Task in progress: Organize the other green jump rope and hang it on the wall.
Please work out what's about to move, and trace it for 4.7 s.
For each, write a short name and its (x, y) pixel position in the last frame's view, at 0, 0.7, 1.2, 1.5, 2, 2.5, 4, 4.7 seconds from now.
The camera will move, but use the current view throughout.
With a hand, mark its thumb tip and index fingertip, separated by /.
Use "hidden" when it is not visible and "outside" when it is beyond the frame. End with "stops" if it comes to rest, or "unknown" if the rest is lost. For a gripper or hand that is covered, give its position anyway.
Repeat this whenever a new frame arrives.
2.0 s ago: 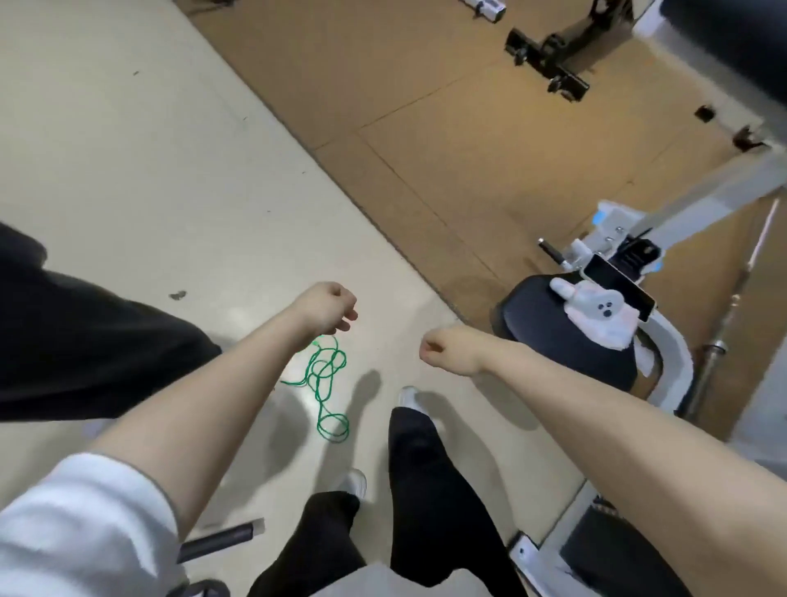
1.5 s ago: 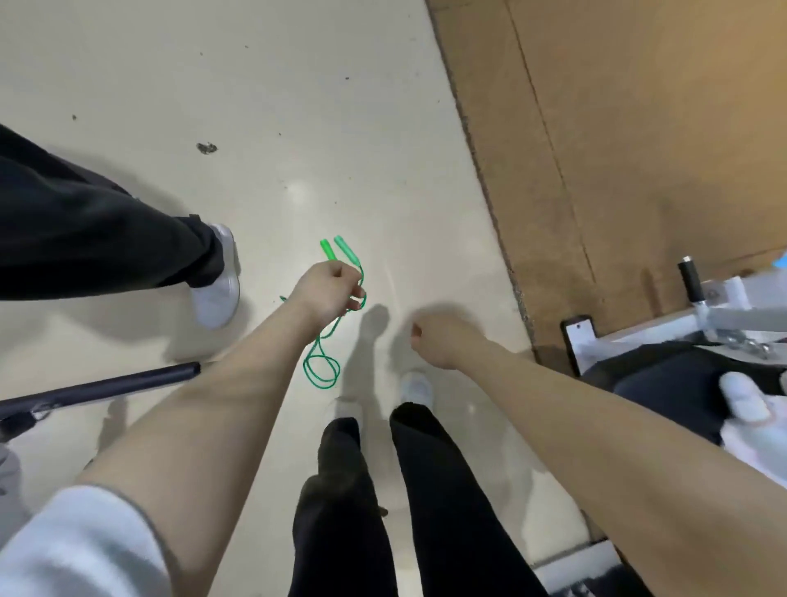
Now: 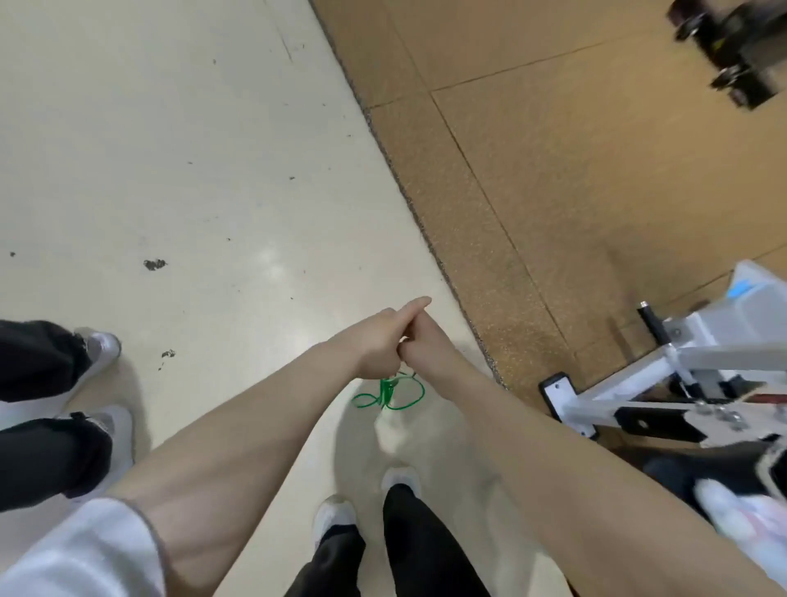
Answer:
green jump rope: (389, 389) outside hidden hidden outside outside hidden hidden
left hand: (386, 350)/(426, 297) outside outside outside outside outside unknown
right hand: (399, 349)/(380, 328) outside outside outside outside unknown

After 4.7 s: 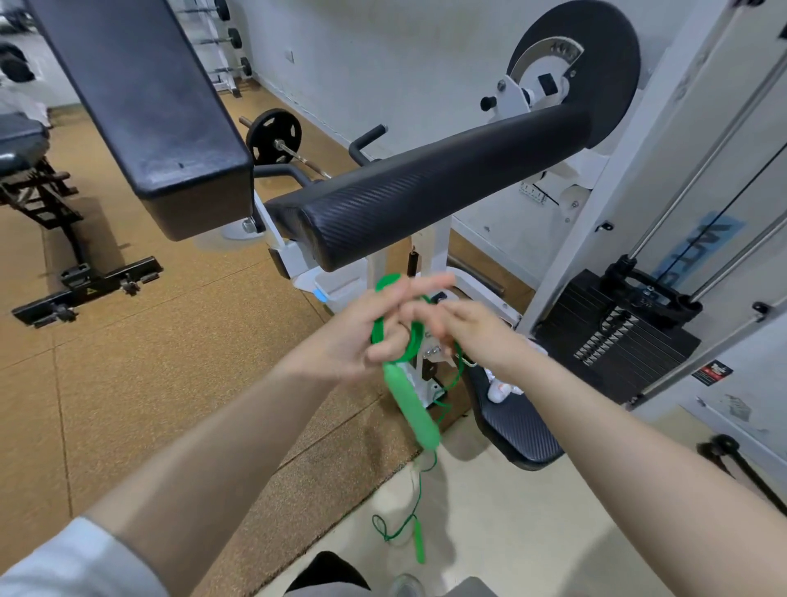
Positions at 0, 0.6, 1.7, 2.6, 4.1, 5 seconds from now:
green jump rope: (406, 357) (397, 346) (307, 351) (227, 356) (231, 355) (229, 341)
left hand: (414, 272)/(455, 281) (417, 282)/(453, 352) (335, 286)/(374, 327) (244, 328)/(283, 360) (246, 302)/(252, 293) (214, 274)/(239, 274)
right hand: (428, 314)/(432, 337) (425, 291)/(431, 301) (330, 302)/(334, 320) (263, 309)/(263, 329) (255, 383)/(251, 377) (257, 388)/(257, 395)

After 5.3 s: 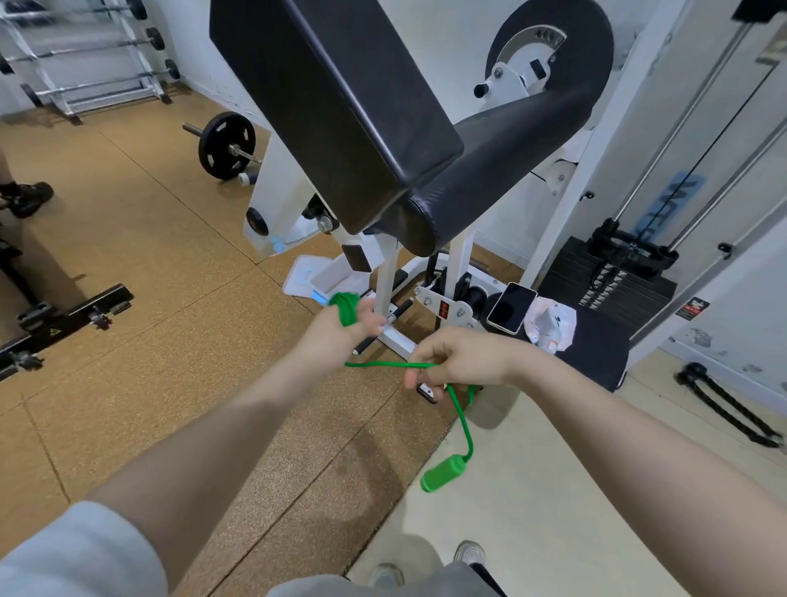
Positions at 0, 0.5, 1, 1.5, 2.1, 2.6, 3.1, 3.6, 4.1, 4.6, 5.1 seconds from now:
green jump rope: (357, 326) (379, 343) (376, 350) (413, 383) (395, 348) (372, 337) (433, 362) (420, 349) (431, 342) (412, 348) (405, 357)
left hand: (382, 319)/(386, 317) (378, 309)/(383, 331) (361, 305)/(368, 320) (421, 314)/(401, 345) (404, 295)/(411, 312) (405, 347)/(401, 349) (425, 297)/(445, 402) (419, 304)/(418, 345) (418, 290)/(433, 303) (399, 301)/(409, 302) (404, 318)/(413, 326)
right hand: (416, 377)/(405, 386) (482, 347)/(444, 321) (507, 360)/(494, 352) (412, 344)/(407, 341) (433, 354)/(434, 370) (412, 426)/(396, 419) (456, 281)/(468, 288) (437, 301)/(415, 335) (451, 297)/(436, 309) (451, 360)/(441, 367) (433, 295)/(439, 289)

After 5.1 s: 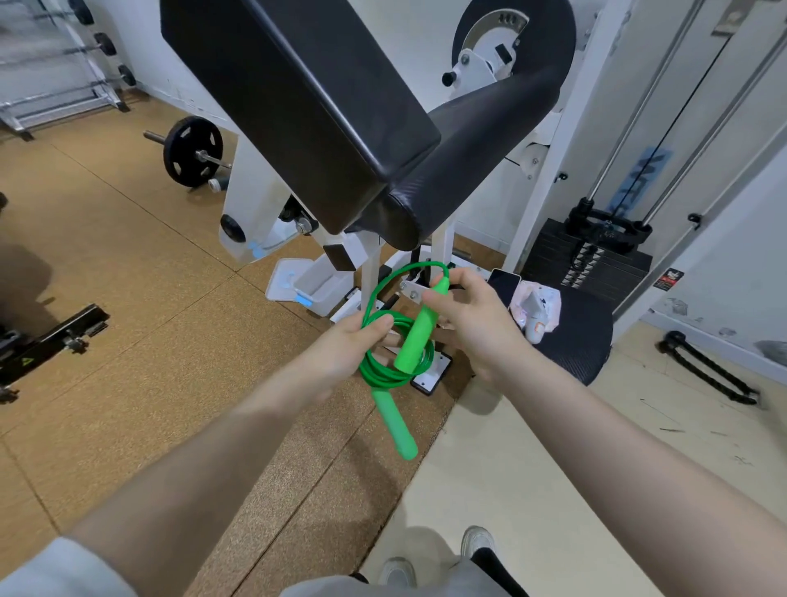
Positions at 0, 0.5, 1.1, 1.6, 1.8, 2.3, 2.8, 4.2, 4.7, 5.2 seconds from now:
green jump rope: (398, 354) (405, 359) (541, 313) (764, 254) outside outside outside outside outside outside
left hand: (393, 315)/(403, 322) (401, 315)/(417, 315) (564, 268)/(556, 289) (783, 206)/(779, 222) outside outside outside outside outside outside
right hand: (421, 290)/(426, 283) (402, 345)/(398, 307) (526, 301)/(521, 260) outside/(753, 205) outside outside outside outside outside outside

